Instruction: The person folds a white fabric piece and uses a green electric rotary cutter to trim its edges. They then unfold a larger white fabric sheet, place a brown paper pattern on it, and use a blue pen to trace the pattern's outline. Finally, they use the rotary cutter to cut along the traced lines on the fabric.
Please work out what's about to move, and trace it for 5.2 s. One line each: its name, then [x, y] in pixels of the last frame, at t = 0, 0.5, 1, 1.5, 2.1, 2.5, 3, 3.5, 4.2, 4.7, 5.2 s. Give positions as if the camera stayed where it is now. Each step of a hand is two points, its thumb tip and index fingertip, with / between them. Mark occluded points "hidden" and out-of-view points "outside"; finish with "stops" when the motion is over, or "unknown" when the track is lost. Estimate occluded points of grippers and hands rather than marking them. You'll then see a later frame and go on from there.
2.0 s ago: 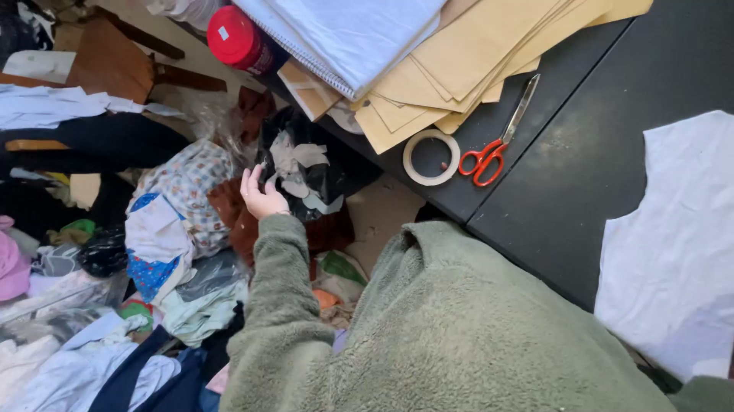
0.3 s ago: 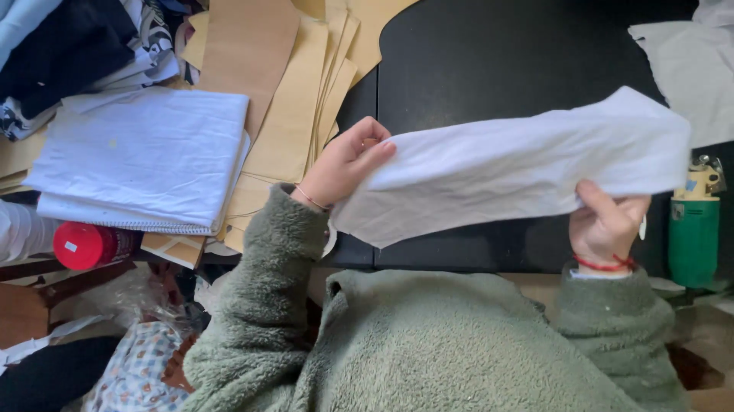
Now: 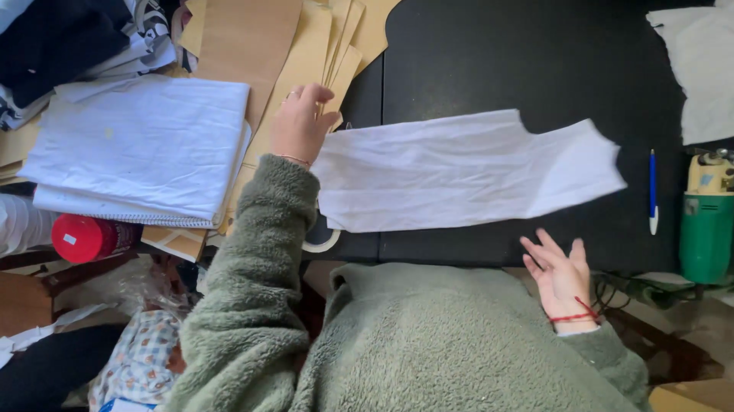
white cut fabric piece: [464, 172] [463, 170] [459, 175] [458, 171] [452, 181] [465, 194] [473, 181] [463, 101] [404, 183] [375, 191] [380, 185]
left hand: [344, 124]/[336, 112] [319, 156]/[307, 150] [315, 152]/[303, 147] [313, 145]/[303, 142] [376, 233]/[372, 227] [371, 274]/[366, 269] [281, 128]/[262, 124] [289, 150]/[282, 133] [256, 263]/[252, 249] [226, 262]/[217, 257] [238, 246]/[225, 243]
right hand: [548, 248]/[586, 226] [592, 227]/[614, 206] [570, 230]/[590, 207] [563, 229]/[583, 205] [541, 222]/[558, 194] [511, 211]/[497, 177] [638, 137]/[643, 133] [596, 107]/[605, 104] [533, 174]/[532, 166] [484, 151]/[486, 144] [515, 147]/[517, 134]

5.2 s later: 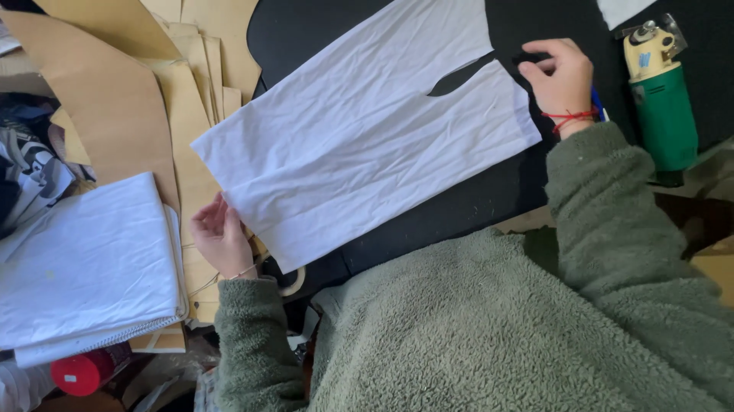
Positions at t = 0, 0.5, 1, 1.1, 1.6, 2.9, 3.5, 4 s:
white cut fabric piece: [367, 132] [452, 88] stops
green electric rotary cutter: [661, 101] outside [699, 263] [673, 265] [665, 233] [669, 176] [684, 129] [695, 111]
left hand: [231, 210]/[218, 207] [589, 199]/[592, 128] [572, 228]/[605, 203] [580, 212]/[607, 182] [580, 211]/[604, 174] [592, 211]/[613, 184] stops
right hand: [531, 69]/[532, 52] outside [663, 271]/[658, 250] [631, 274]/[639, 249] [626, 253]/[642, 228] [633, 206]/[643, 203] [654, 177]/[659, 178] [668, 166]/[669, 168]

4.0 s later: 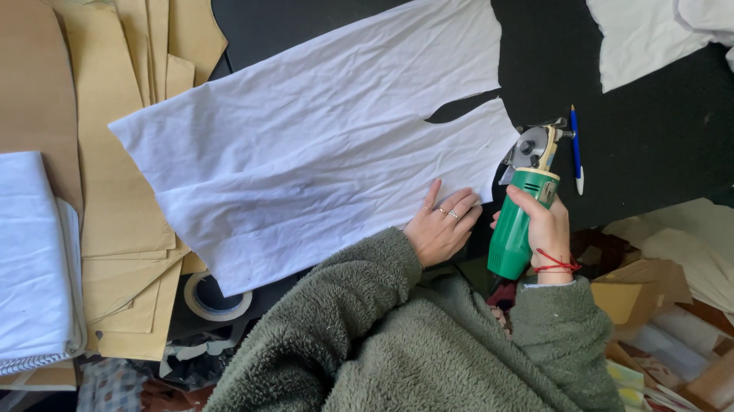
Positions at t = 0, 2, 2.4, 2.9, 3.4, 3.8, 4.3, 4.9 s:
white cut fabric piece: [327, 147] [327, 147] [285, 143] [283, 200] [284, 227] [421, 172] [223, 277] [223, 277]
green electric rotary cutter: [525, 201] hidden outside stops
blue pen with white cap: [577, 149] [577, 149] [577, 149] [577, 149] [577, 149] [577, 149] [577, 149] [517, 159]
masking tape roll: [218, 294] [218, 294] [218, 294] [218, 294] [218, 294] [218, 294] [218, 294] [152, 312]
left hand: [468, 231]/[478, 205] [45, 260]/[37, 252] [82, 98]/[47, 91] [122, 295]/[118, 300] [185, 316]/[173, 311] [175, 315]/[165, 319] [173, 330]/[164, 334] [201, 318]/[170, 318]

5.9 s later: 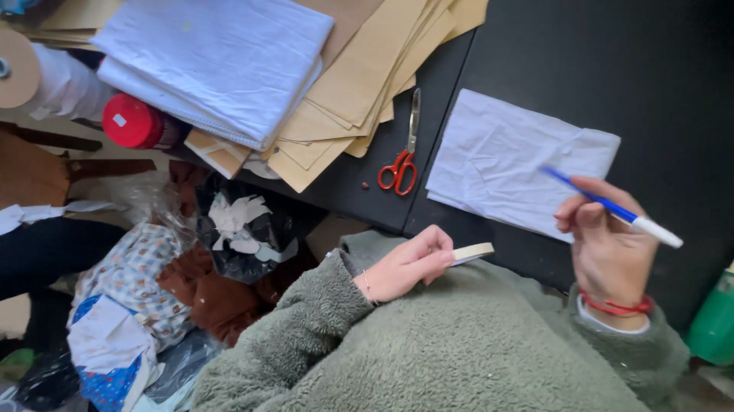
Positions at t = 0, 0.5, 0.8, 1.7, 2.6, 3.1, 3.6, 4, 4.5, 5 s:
white cut fabric piece: [518, 162] [518, 162] [518, 162] [518, 162] [518, 162] [518, 162] [518, 162] [518, 162] [538, 179] [581, 214]
blue pen with white cap: [610, 207] [584, 228] [562, 214] [553, 210] [509, 255] [511, 259] [528, 197] [526, 166] [647, 200] [582, 234]
masking tape roll: [468, 254] [468, 240] [469, 241] [466, 242] [447, 222] [436, 220] [331, 184] [336, 188] [355, 209] [355, 209]
left hand: [447, 256]/[445, 255] [457, 246]/[449, 263] [460, 250]/[449, 264] [459, 251]/[449, 262] [458, 240]/[454, 236] [458, 232]/[457, 228] [342, 196]/[344, 178] [352, 209]/[351, 186] [416, 199]/[427, 189] [532, 248]/[538, 192]
right hand: [587, 203]/[576, 193] [486, 220]/[506, 224] [475, 214]/[484, 231] [468, 215]/[479, 234] [470, 229]/[475, 222] [472, 227]/[475, 225] [505, 191]/[507, 187] [514, 174]/[534, 148] [614, 202]/[607, 215] [555, 233]/[541, 215]

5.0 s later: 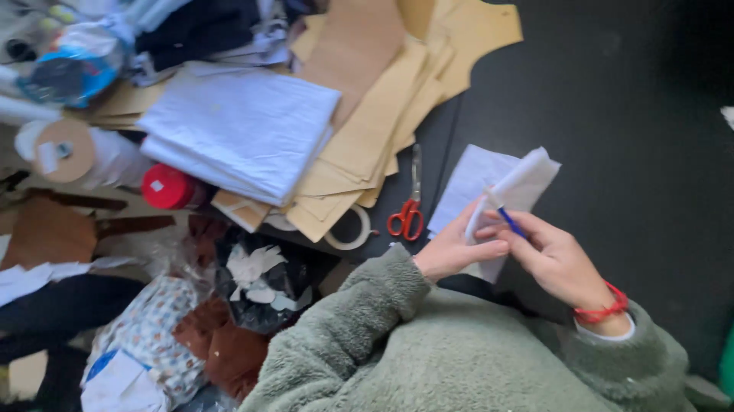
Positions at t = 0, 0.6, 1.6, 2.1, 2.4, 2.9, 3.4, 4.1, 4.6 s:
white cut fabric piece: [493, 200] [88, 117] [203, 164] stops
green electric rotary cutter: [727, 360] [727, 360] [727, 360] [679, 307] [712, 316] [713, 355] stops
blue pen with white cap: [508, 220] [443, 210] [503, 228] stops
large white fabric sheet: [630, 104] [630, 104] [630, 104] outside outside [524, 66] [636, 125] [717, 258] [606, 197]
left hand: [494, 246]/[492, 195] [137, 174]/[129, 135] [495, 247]/[503, 234] [619, 169]/[600, 166] [617, 165]/[591, 163] [302, 8]/outside [481, 180]/[484, 170] [446, 205]/[477, 192] [496, 215]/[491, 215]
right hand: [510, 229]/[497, 215] [473, 218]/[466, 201] [617, 280]/[644, 263] [599, 317]/[649, 297] [621, 327]/[662, 299] [692, 291]/[709, 279] [706, 182]/[691, 183] outside [641, 331]/[629, 331]

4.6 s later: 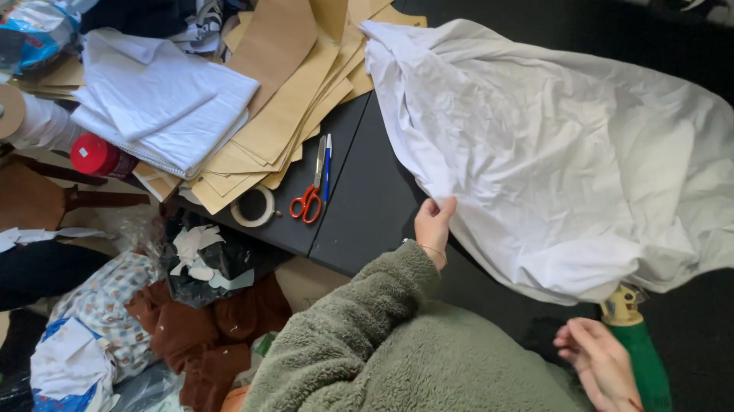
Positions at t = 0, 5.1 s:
large white fabric sheet: [545, 160] [566, 66]
left hand: [456, 202]/[452, 205] [362, 64]/[361, 73]

